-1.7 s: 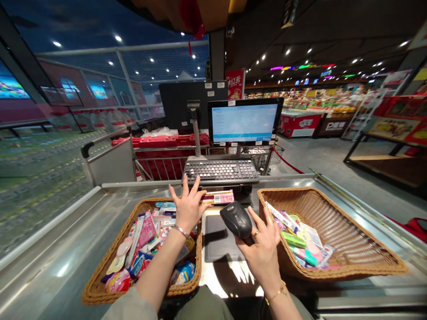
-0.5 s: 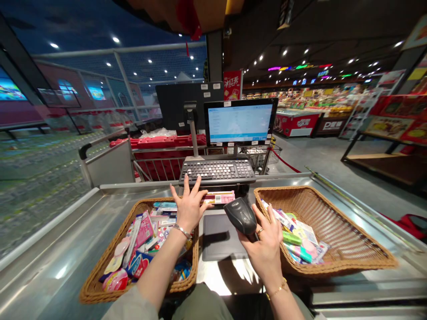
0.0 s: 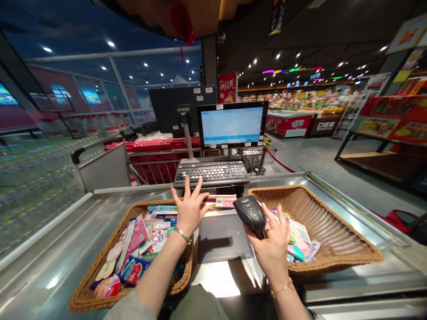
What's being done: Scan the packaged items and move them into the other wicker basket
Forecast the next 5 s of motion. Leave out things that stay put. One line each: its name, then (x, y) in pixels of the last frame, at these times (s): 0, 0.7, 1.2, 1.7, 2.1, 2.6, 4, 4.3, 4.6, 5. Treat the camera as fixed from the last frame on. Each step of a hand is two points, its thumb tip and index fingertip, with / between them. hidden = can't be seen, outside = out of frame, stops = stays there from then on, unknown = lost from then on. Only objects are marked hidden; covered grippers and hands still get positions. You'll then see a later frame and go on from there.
black barcode scanner: (250, 213) (278, 213) (300, 214) (325, 218) (318, 217) (276, 214) (222, 219) (219, 217) stops
pink toothbrush pack: (220, 202) (238, 206) (251, 215) (274, 218) (279, 241) stops
left hand: (211, 204)/(209, 196) (230, 209)/(229, 197) (244, 212)/(245, 202) (265, 210)/(275, 197) (260, 214)/(259, 192) (235, 228)/(228, 202) (169, 221)/(166, 208) (169, 220)/(169, 214) (166, 217)/(167, 216) (162, 216)/(164, 221)
right hand: (248, 225)/(253, 216) (275, 224)/(283, 213) (293, 224)/(302, 218) (313, 224)/(326, 224) (308, 224)/(319, 224) (270, 225)/(276, 217) (219, 231)/(224, 223) (217, 229)/(222, 222) stops

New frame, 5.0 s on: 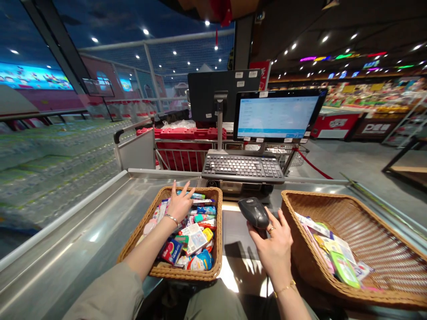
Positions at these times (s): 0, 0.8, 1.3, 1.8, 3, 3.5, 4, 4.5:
black barcode scanner: (254, 213) (254, 214) (255, 215) (255, 218) (268, 220) (271, 222) stops
slim white and blue package: hidden hidden (185, 212) (177, 226) (223, 199) (236, 196) (240, 195) (241, 194)
left hand: (191, 202)/(192, 207) (191, 208)/(192, 208) (180, 207)/(181, 210) (166, 227)/(168, 222) (212, 203)/(209, 203) (225, 202)/(222, 200) (228, 200)/(225, 199) (228, 198)/(226, 199)
right hand: (251, 225)/(256, 219) (252, 225)/(256, 219) (252, 226)/(257, 220) (252, 228)/(257, 222) (267, 234)/(270, 226) (270, 236)/(273, 230) (271, 238)/(273, 231) (271, 238)/(272, 233)

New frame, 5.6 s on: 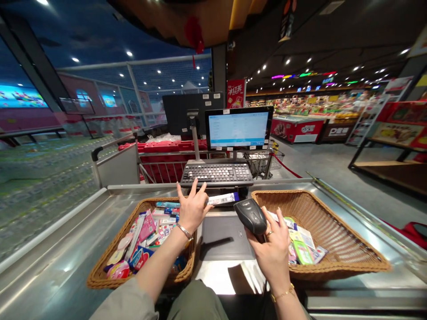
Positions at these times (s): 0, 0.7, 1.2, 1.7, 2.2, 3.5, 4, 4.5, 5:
black barcode scanner: (251, 218) (279, 216) (321, 219) (339, 225) (304, 218) (231, 219) (227, 220) stops
slim white and blue package: (222, 199) (244, 206) (266, 216) (272, 221) (272, 221) hidden hidden hidden hidden
left hand: (210, 203)/(208, 203) (229, 201)/(230, 201) (253, 202)/(254, 202) (263, 201)/(272, 187) (243, 219)/(239, 194) (166, 246)/(161, 222) (141, 267)/(150, 244) (143, 266)/(146, 251) (145, 263)/(144, 254)
right hand: (250, 229)/(254, 218) (275, 226)/(283, 216) (308, 227)/(319, 227) (322, 227)/(334, 233) (293, 225)/(304, 224) (226, 231)/(234, 222) (221, 232)/(229, 222) stops

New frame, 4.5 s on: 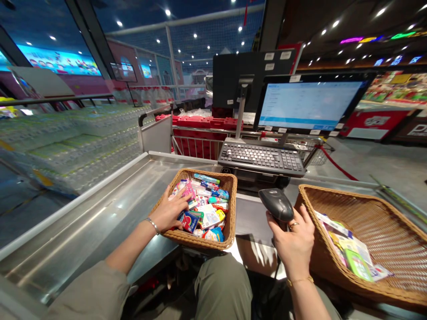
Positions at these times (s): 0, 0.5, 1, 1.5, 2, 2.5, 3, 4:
black barcode scanner: (276, 206) (278, 206) (281, 207) (283, 207) (284, 208) (285, 207) (285, 209) (299, 209)
blue and red Crest toothpaste box: (188, 221) (188, 220) (196, 213) (201, 211) (198, 215) (209, 212) (202, 216) (258, 189)
left hand: (184, 224)/(187, 213) (186, 222)/(186, 215) (189, 209)/(194, 206) (190, 209)/(196, 207) (195, 217)/(199, 209) (201, 210)/(202, 207) (193, 214)/(194, 211) (242, 187)/(245, 186)
right hand: (269, 216)/(277, 208) (271, 217)/(280, 209) (275, 217)/(282, 210) (277, 217)/(285, 210) (278, 218)/(286, 211) (279, 219)/(286, 211) (280, 218)/(287, 211) (295, 222)/(303, 211)

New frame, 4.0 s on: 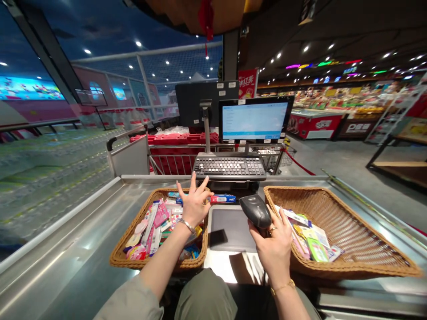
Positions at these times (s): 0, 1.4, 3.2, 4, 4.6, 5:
black barcode scanner: (256, 212) (272, 213) (397, 226) (301, 207) (247, 196) (234, 204)
blue and red Crest toothpaste box: (222, 199) (250, 189) (307, 203) (319, 224) (329, 242) (329, 242)
left hand: (210, 200)/(213, 198) (242, 191)/(245, 187) (302, 203)/(306, 195) (282, 207)/(269, 187) (225, 207)/(213, 190) (180, 226)/(176, 210)
right hand: (253, 224)/(259, 212) (271, 225)/(276, 212) (381, 227)/(382, 230) unknown

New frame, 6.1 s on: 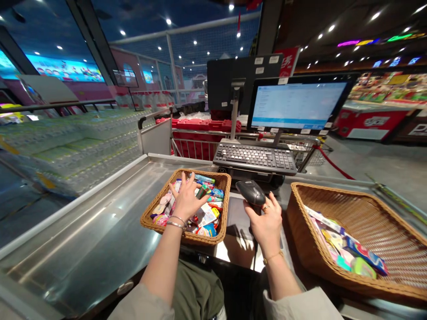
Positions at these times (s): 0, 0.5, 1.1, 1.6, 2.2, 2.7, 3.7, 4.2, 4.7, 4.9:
black barcode scanner: (251, 194) (255, 194) (257, 194) (257, 192) (275, 186) (285, 184) (290, 187) (288, 189) (286, 191) (291, 190)
green and white toothpaste box: (200, 194) (207, 200) (204, 204) (208, 198) (244, 177) (263, 172) (273, 172) (272, 171) (272, 171) (275, 171)
left hand: (207, 195)/(201, 192) (207, 184)/(202, 187) (199, 207)/(201, 191) (199, 199)/(200, 193) (236, 182)/(233, 174) (256, 177)/(253, 170) (264, 178)/(263, 168) stops
right hand: (247, 204)/(250, 200) (252, 205)/(255, 201) (253, 204)/(256, 201) (254, 203)/(257, 199) (272, 197)/(274, 194) (283, 195)/(285, 192) (289, 199)/(292, 191) (288, 201)/(288, 195) (287, 203)/(288, 198) (291, 201)/(292, 199)

